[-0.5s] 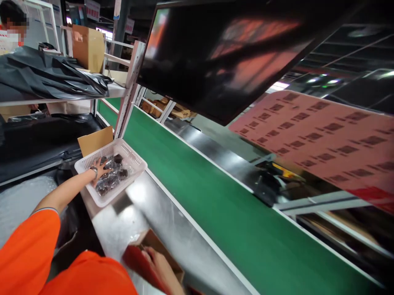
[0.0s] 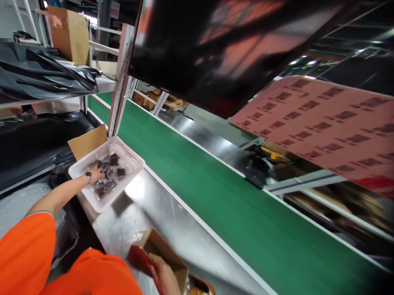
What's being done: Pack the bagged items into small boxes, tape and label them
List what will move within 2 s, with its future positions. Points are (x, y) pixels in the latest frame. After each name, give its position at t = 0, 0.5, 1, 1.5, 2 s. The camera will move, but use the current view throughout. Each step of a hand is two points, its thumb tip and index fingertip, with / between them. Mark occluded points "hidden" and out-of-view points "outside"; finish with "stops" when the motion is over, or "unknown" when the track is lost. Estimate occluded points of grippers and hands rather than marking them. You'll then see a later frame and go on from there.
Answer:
small brown cardboard box: (158, 259) (157, 256) (152, 261) (150, 253) (150, 260)
clear bags of dark parts: (103, 168) (105, 157) (167, 260) (165, 259) (164, 259)
left hand: (94, 178)/(103, 175) (95, 161)/(99, 158) (150, 262)/(156, 259) unknown
right hand: (148, 264)/(143, 256) (154, 268)/(144, 256) (161, 284)/(147, 269) (155, 280)/(143, 259) (156, 279)/(144, 261)

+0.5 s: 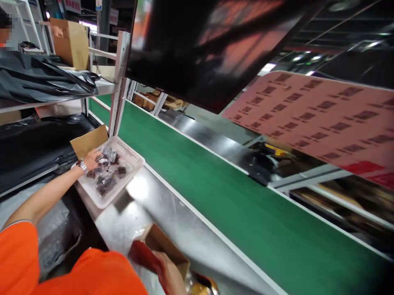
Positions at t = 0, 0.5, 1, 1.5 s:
clear bags of dark parts: (106, 156) (168, 254) stops
left hand: (97, 160)/(100, 157) (151, 256)/(157, 254) unknown
right hand: (157, 264)/(146, 252) (163, 279)/(149, 265) (157, 275)/(145, 256) (158, 274)/(147, 257)

